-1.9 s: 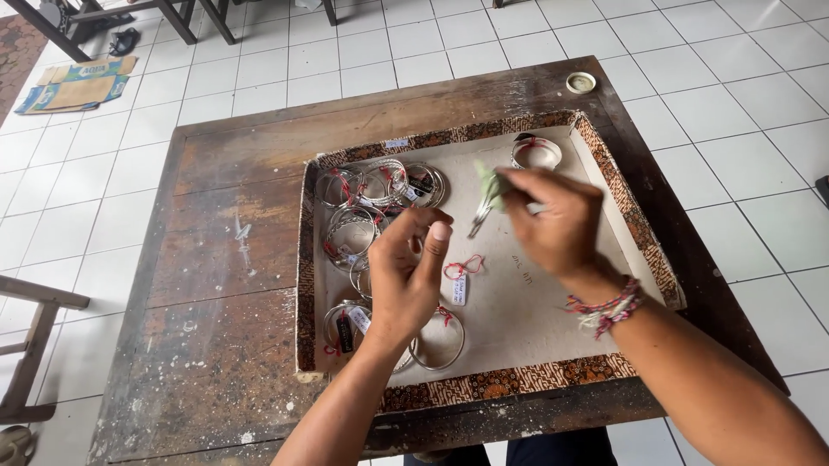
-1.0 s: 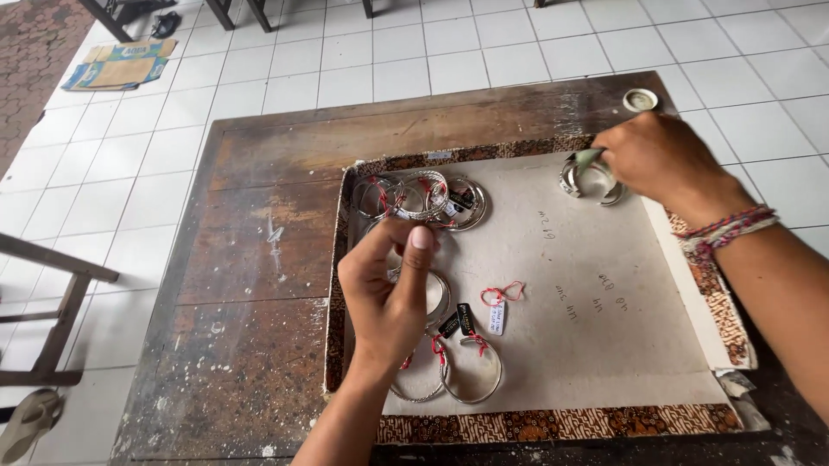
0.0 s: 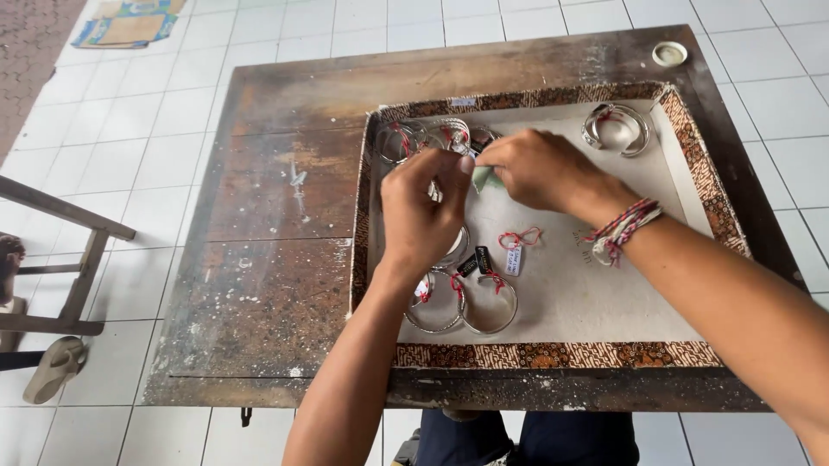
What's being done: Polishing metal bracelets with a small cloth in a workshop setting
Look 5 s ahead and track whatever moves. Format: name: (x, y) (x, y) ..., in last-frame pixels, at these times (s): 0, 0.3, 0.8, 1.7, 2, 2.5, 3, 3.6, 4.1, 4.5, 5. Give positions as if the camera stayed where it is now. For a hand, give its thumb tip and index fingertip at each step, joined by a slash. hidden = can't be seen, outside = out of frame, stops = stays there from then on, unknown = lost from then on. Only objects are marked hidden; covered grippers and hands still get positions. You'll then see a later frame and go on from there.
small green polishing cloth: (483, 176) (500, 176) (531, 176) (556, 136) (555, 124) (520, 181) (509, 174) (513, 188) (516, 186) (521, 180) (538, 213)
silver cuff bracelet with gem ends: (481, 140) (481, 152) (498, 166) (522, 186) (522, 182) (518, 196) (524, 192) (517, 199) (516, 198) (507, 167) (520, 197)
left hand: (464, 158)/(462, 178) (481, 174)/(474, 180) (509, 202)/(511, 167) (520, 188)/(523, 199) (517, 187)/(520, 196) (530, 193)/(534, 219) (527, 193)/(532, 220) (523, 190)/(534, 217) (523, 196)/(534, 214) (491, 170)/(513, 192) (510, 185)/(522, 210)
right hand: (498, 163)/(482, 175) (500, 185)/(496, 185) (544, 170)/(524, 161) (570, 124)/(575, 135) (582, 125)/(571, 129) (534, 179)/(525, 165) (528, 187)/(514, 173) (531, 183)/(510, 176) (532, 179)/(512, 171) (546, 164)/(512, 161) (541, 183)/(529, 205)

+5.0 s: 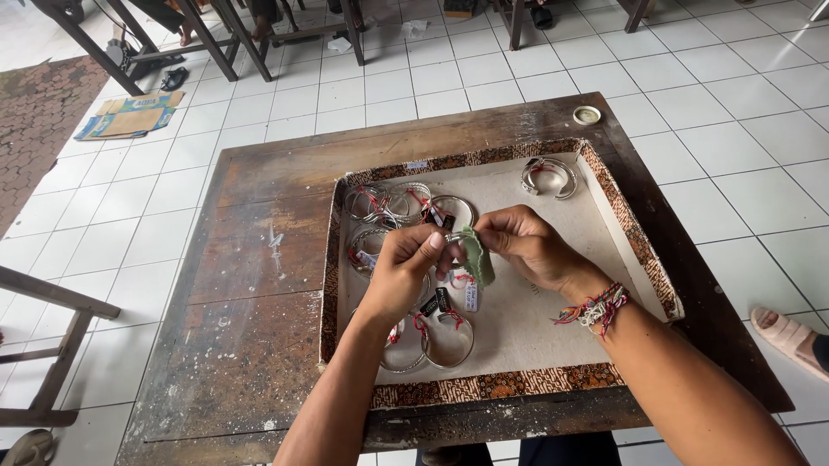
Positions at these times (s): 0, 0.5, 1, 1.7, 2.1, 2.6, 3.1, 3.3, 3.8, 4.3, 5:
small green polishing cloth: (477, 255) (486, 259) (490, 268) (492, 262) (494, 268) (502, 250) (485, 251) (487, 254) (481, 254) (489, 244) (480, 247)
left hand: (446, 232)/(461, 253) (456, 237)/(479, 265) (460, 241)/(461, 275) (464, 244)/(475, 275) (465, 243)/(469, 272) (443, 228)/(459, 253) (448, 232)/(461, 256) (453, 235)/(462, 257) (459, 239)/(466, 259) (435, 229)/(450, 250) (442, 229)/(451, 245)
right hand: (475, 228)/(469, 248) (486, 238)/(481, 260) (478, 248)/(480, 274) (471, 241)/(486, 271) (474, 244)/(484, 266) (487, 226)/(483, 248) (481, 235)/(471, 241) (482, 238)/(474, 243) (471, 236)/(466, 248) (482, 226)/(470, 232) (473, 226)/(460, 230)

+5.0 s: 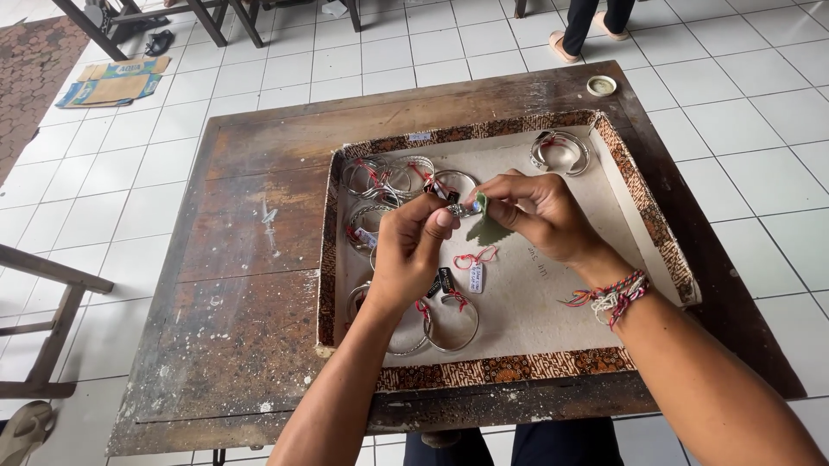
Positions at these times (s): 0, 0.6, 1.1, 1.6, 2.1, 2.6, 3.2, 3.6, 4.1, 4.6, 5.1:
small green polishing cloth: (488, 227) (478, 218) (494, 215) (520, 179) (508, 186) (494, 187) (481, 218) (485, 246) (503, 247) (494, 245) (504, 242)
silver cuff bracelet with gem ends: (465, 208) (468, 210) (467, 207) (473, 212) (474, 213) (469, 211) (463, 216) (464, 222) (473, 234) (466, 229) (469, 225)
left hand: (449, 207)/(457, 224) (467, 216)/(467, 229) (446, 206)/(459, 226) (457, 210)/(467, 230) (458, 212)/(468, 231) (448, 205)/(464, 227) (444, 202)/(460, 228) (452, 211)/(464, 232) (473, 228)/(477, 253) (462, 219)/(471, 243) (455, 212)/(461, 240)
right hand: (482, 204)/(468, 208) (474, 195)/(466, 220) (484, 189)/(469, 191) (517, 161)/(517, 154) (521, 155)/(516, 169) (505, 161)/(493, 178) (487, 191)/(475, 187) (478, 219)/(473, 234) (494, 219)/(500, 240) (486, 217)/(493, 236) (488, 222)/(489, 235)

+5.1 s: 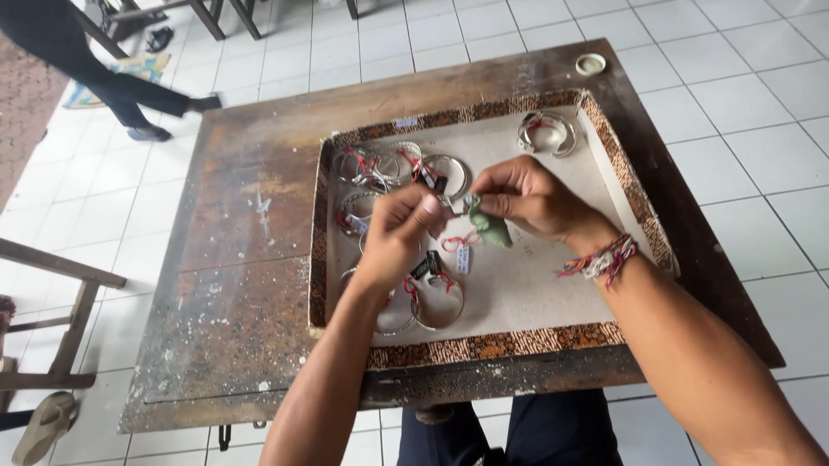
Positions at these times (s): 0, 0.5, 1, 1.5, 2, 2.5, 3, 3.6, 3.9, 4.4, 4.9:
small green polishing cloth: (488, 223) (483, 221) (480, 219) (482, 217) (487, 212) (494, 209) (497, 211) (474, 197) (473, 193) (469, 193) (464, 189)
silver cuff bracelet with gem ends: (453, 207) (455, 203) (452, 202) (454, 201) (457, 199) (466, 201) (464, 201) (442, 181) (452, 189) (460, 192) (454, 190)
left hand: (439, 194)/(446, 221) (452, 202)/(459, 225) (436, 192)/(454, 214) (439, 193)/(458, 210) (445, 195)/(460, 209) (451, 201)/(463, 215) (449, 200)/(461, 216) (417, 186)/(439, 202) (444, 198)/(462, 211) (456, 204)/(472, 216) (456, 201)/(472, 207)
right hand: (472, 204)/(475, 217) (467, 189)/(482, 210) (471, 190)/(475, 205) (475, 190)/(467, 196) (469, 187)/(476, 209) (480, 173)/(477, 198) (479, 179)/(478, 198) (462, 184)/(457, 180) (455, 183)/(458, 171) (473, 177)/(466, 166) (469, 181)/(458, 165)

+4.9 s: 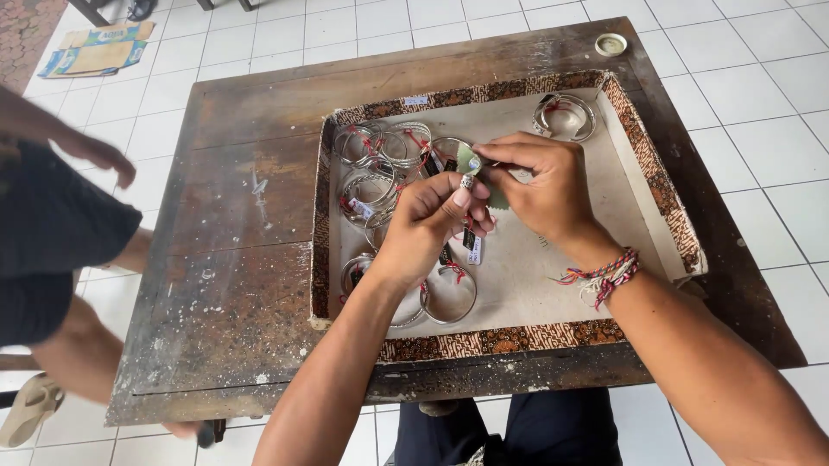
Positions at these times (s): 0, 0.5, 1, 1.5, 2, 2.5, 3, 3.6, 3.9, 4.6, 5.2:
small green polishing cloth: (479, 175) (479, 175) (470, 165) (481, 159) (467, 162) (477, 165) (480, 167) (478, 194) (473, 205) (492, 212) (489, 211)
silver cuff bracelet with gem ends: (469, 176) (469, 173) (478, 179) (482, 183) (477, 186) (472, 180) (456, 171) (454, 182) (454, 194) (466, 202) (463, 199)
left hand: (471, 188)/(488, 194) (465, 185)/(487, 196) (478, 191)/(496, 201) (474, 190)/(485, 166) (475, 198)/(489, 207) (473, 191)/(490, 201) (447, 172)/(474, 178) (436, 170)/(452, 192) (447, 178)/(454, 200) stops
right hand: (484, 166)/(474, 148) (488, 158)/(484, 148) (484, 161)/(478, 152) (491, 160)/(495, 154) (484, 167)/(478, 161) (487, 164)/(485, 155) (482, 161)/(487, 150) (477, 173)/(470, 179) (473, 184)/(469, 198) (484, 185)/(489, 216) (485, 183)/(484, 215)

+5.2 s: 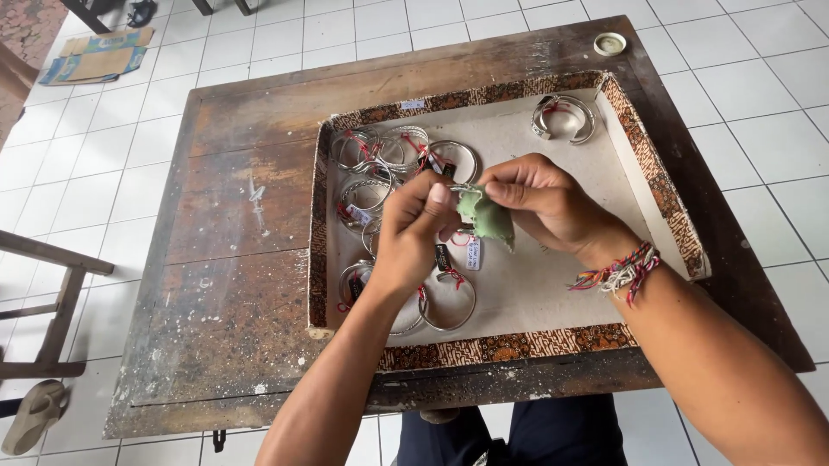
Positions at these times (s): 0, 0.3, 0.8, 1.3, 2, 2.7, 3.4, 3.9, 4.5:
small green polishing cloth: (487, 216) (500, 231) (490, 220) (495, 223) (463, 200) (472, 181) (464, 183) (465, 184) (464, 171)
silver cuff bracelet with gem ends: (461, 205) (471, 215) (464, 206) (470, 209) (449, 186) (474, 203) (467, 198) (473, 195) (462, 181)
left hand: (445, 185)/(457, 210) (463, 205)/(468, 224) (449, 194)/(461, 212) (456, 203)/(461, 218) (436, 183)/(453, 199) (483, 208)/(506, 222) (470, 202)/(493, 216) (476, 206)/(496, 217) (463, 193)/(483, 201)
right hand: (483, 188)/(482, 220) (482, 198)/(498, 228) (492, 192)/(476, 210) (491, 209)/(481, 216) (467, 196)/(459, 179) (467, 192)/(466, 168) (479, 175)/(464, 166) (472, 174)/(463, 160) (479, 169)/(470, 150)

